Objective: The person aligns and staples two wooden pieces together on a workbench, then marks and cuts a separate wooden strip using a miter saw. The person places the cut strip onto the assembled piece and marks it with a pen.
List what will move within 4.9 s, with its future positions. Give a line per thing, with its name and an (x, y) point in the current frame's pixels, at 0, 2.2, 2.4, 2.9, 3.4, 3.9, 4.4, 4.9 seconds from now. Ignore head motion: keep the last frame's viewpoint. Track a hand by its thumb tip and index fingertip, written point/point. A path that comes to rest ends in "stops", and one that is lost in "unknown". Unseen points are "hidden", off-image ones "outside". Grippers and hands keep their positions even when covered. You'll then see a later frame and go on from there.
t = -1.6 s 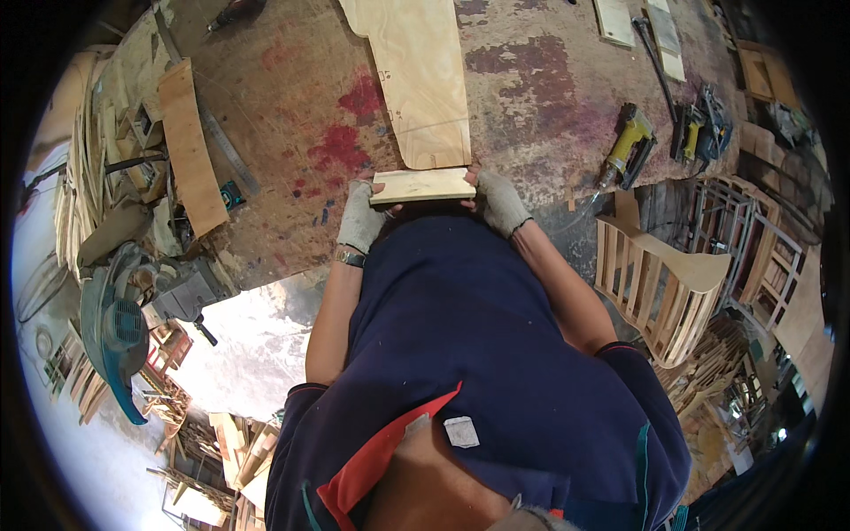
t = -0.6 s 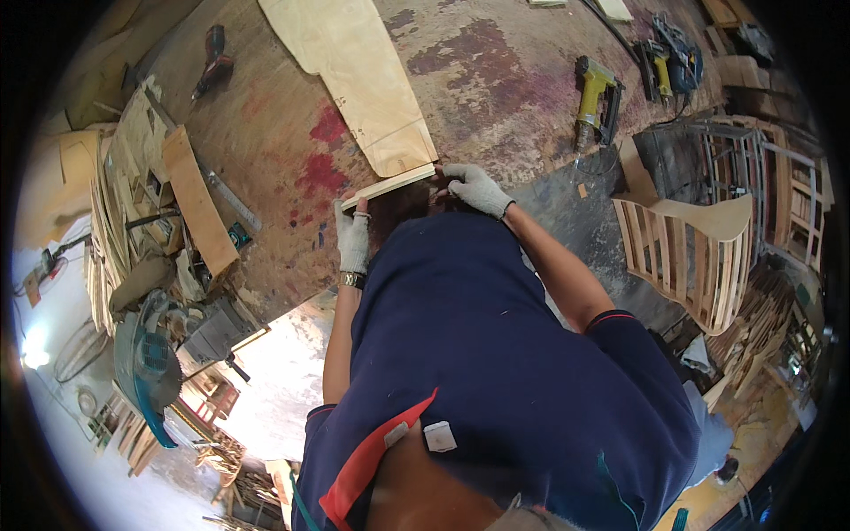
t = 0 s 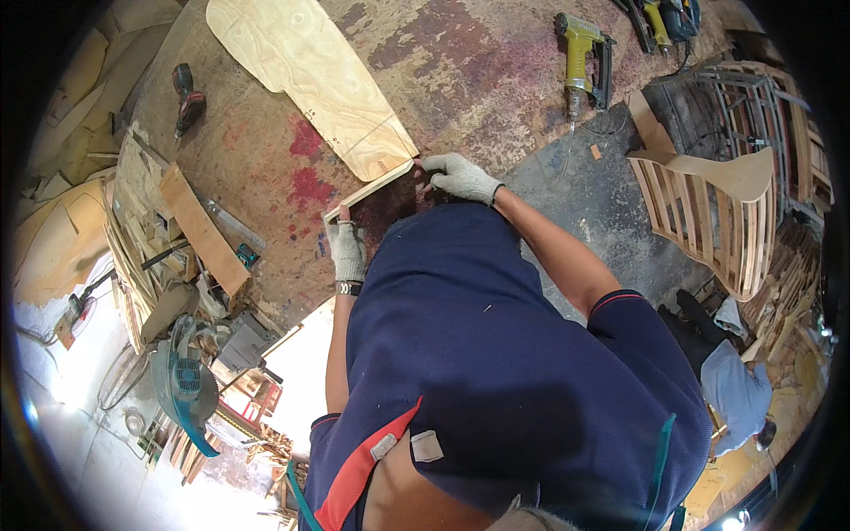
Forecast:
left hand: (338, 205)/(339, 204) (349, 195)/(340, 193) (327, 217)/(315, 218) (345, 201)/(366, 197) (317, 216)/(331, 215) (345, 213)/(335, 207) (357, 199)/(348, 197) (360, 197)/(354, 201)
right hand: (431, 177)/(412, 163) (253, 153)/(141, 235) unknown

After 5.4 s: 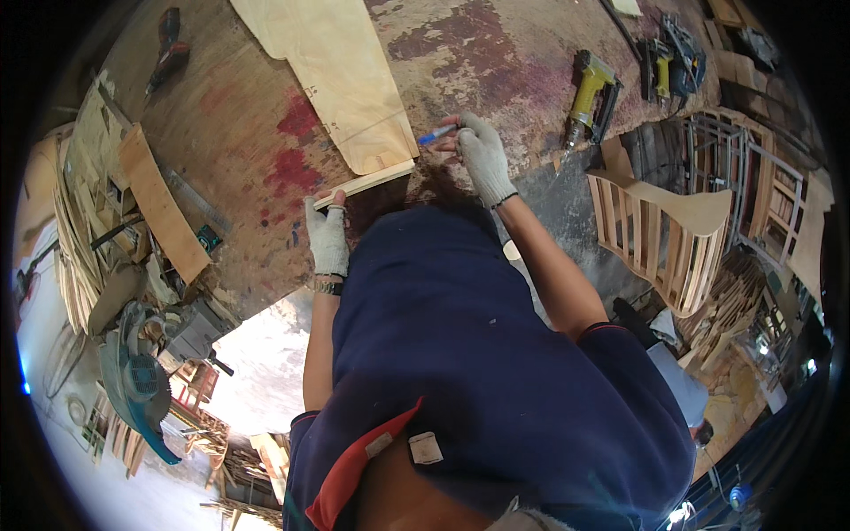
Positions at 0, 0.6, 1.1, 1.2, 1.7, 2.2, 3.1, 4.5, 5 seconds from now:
small rectangular wooden board: (365, 186) (366, 185) (363, 185) (363, 185) (364, 186) (367, 186) (331, 259) (358, 363) (320, 325)
blue marker pen: (437, 134) (418, 128) (376, 139) (376, 141) (373, 142) (381, 128) (375, 226) hidden hidden
left hand: (340, 189)/(334, 195) (341, 189)/(334, 194) (345, 189)/(338, 194) (346, 188)/(337, 193) (346, 188)/(337, 193) (348, 194)/(339, 197) (293, 215)/(309, 191) (322, 392)/(323, 386) (297, 409)/(275, 396)
right hand: (457, 136)/(444, 128) (405, 136)/(406, 137) (372, 150)/(379, 148) (373, 152)/(378, 149) (371, 156)/(381, 154) (375, 133)/(376, 140) (350, 226)/(345, 228) (344, 337)/(331, 352) (312, 318)/(296, 310)

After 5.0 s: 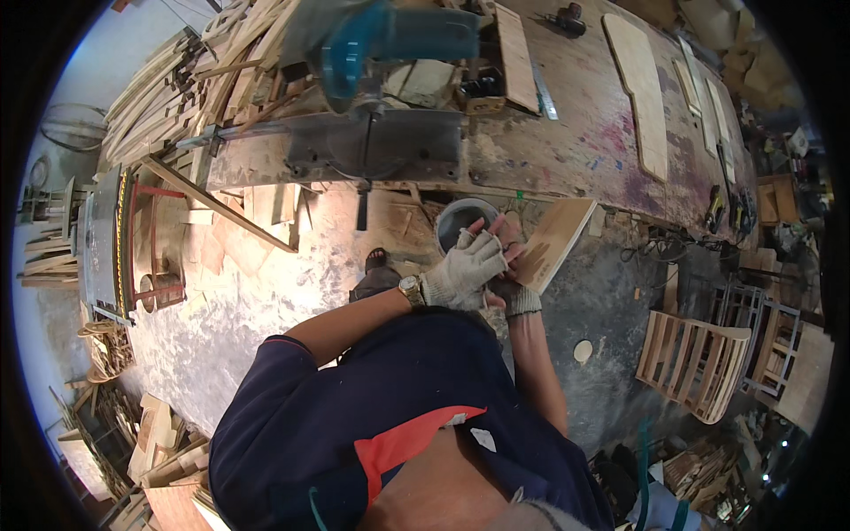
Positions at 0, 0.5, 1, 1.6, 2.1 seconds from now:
small rectangular wooden board: (552, 244) (393, 176) (387, 152) (392, 145) (395, 140)
left hand: (505, 299)/(520, 247) (362, 158)/(365, 160) (362, 172)/(357, 146) (370, 165)/(361, 144) (373, 162)/(364, 140)
right hand: (519, 247)/(497, 234) (466, 245)/(454, 239) (699, 445)/(719, 394) (547, 210)/(584, 191) (426, 29)/(460, 3)

